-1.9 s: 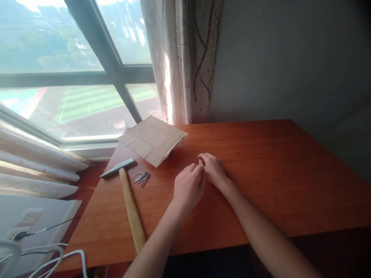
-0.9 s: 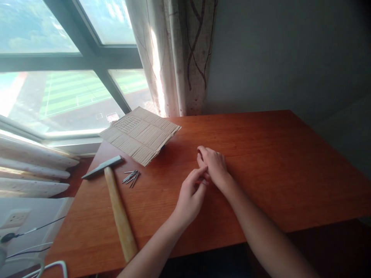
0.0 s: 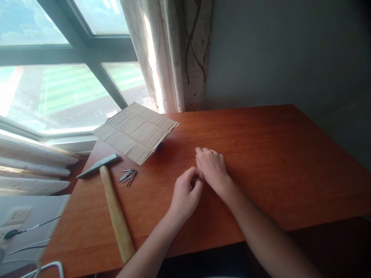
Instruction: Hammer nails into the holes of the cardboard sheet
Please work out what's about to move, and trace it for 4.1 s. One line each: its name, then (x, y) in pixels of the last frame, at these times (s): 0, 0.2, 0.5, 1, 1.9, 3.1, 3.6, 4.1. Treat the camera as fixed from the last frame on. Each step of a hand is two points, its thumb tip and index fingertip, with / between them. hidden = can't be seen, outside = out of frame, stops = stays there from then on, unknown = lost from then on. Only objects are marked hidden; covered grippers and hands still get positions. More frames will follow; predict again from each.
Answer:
left hand: (199, 181)/(202, 183) (193, 181)/(198, 182) (192, 174)/(193, 173) (192, 175)/(194, 173) stops
right hand: (200, 155)/(199, 157) (198, 156)/(197, 158) (192, 158)/(193, 162) (191, 158)/(192, 162) (191, 159)/(188, 161) stops

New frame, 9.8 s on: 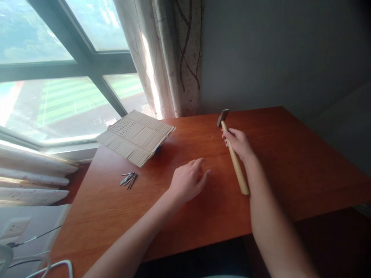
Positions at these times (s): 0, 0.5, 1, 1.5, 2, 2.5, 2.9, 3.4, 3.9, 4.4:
cardboard sheet with holes: (136, 137) (136, 137) (136, 137) (136, 137) (136, 137) (167, 148) (184, 166) stops
left hand: (208, 172)/(206, 163) (192, 168)/(193, 163) (192, 169)/(193, 163) (191, 168)/(194, 162) (154, 134)/(145, 127) (176, 164)/(173, 146) (184, 179)/(191, 165) (172, 167)/(178, 163) (158, 164)/(165, 159) (125, 177)/(127, 174)
right hand: (222, 131)/(222, 135) (223, 133)/(224, 138) (223, 134)/(223, 140) (224, 138)/(225, 142) (230, 132)/(231, 134) (238, 125)/(237, 122) (194, 152)/(188, 147) (190, 159)/(183, 156) stops

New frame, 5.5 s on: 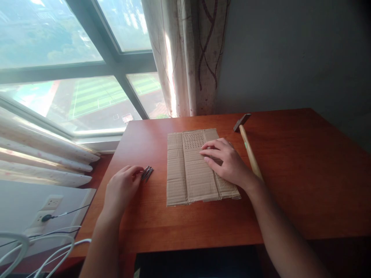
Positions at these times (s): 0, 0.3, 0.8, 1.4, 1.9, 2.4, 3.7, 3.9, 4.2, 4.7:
bunch of metal nails: (147, 174) (146, 174) (146, 173) (146, 174) (150, 164) stops
left hand: (141, 173)/(143, 173) (141, 173)/(142, 173) (141, 172)/(141, 172) (151, 175)/(147, 170) (150, 166)/(151, 165) (152, 167)/(151, 163) (149, 167)/(149, 168) (150, 167)/(150, 169) (151, 168)/(151, 168) (153, 168)/(153, 169)

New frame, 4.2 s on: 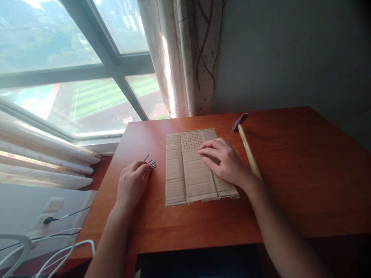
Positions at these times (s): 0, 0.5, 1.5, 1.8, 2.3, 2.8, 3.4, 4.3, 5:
left hand: (150, 169)/(150, 169) (152, 169)/(152, 170) (151, 167)/(149, 159) (150, 166)/(150, 162) (151, 162)/(153, 159) (156, 156)/(154, 151) (156, 152)/(154, 147) (150, 153)/(150, 153) (146, 160)/(151, 157)

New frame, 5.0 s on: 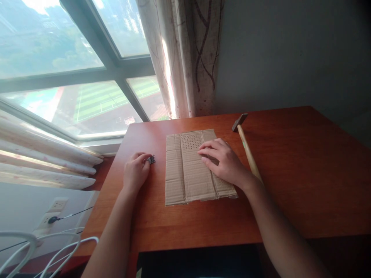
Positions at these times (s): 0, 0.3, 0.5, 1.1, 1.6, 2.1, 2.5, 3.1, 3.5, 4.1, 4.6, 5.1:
left hand: (147, 161)/(152, 157) (148, 163)/(151, 158) (149, 162)/(151, 157) (154, 161)/(154, 157) (150, 165)/(151, 158) (146, 162)/(147, 155) (145, 162)/(147, 156) (173, 174)/(177, 175) (174, 177)/(180, 175) (164, 170)/(168, 170) (150, 165)/(151, 166) (151, 165)/(151, 166)

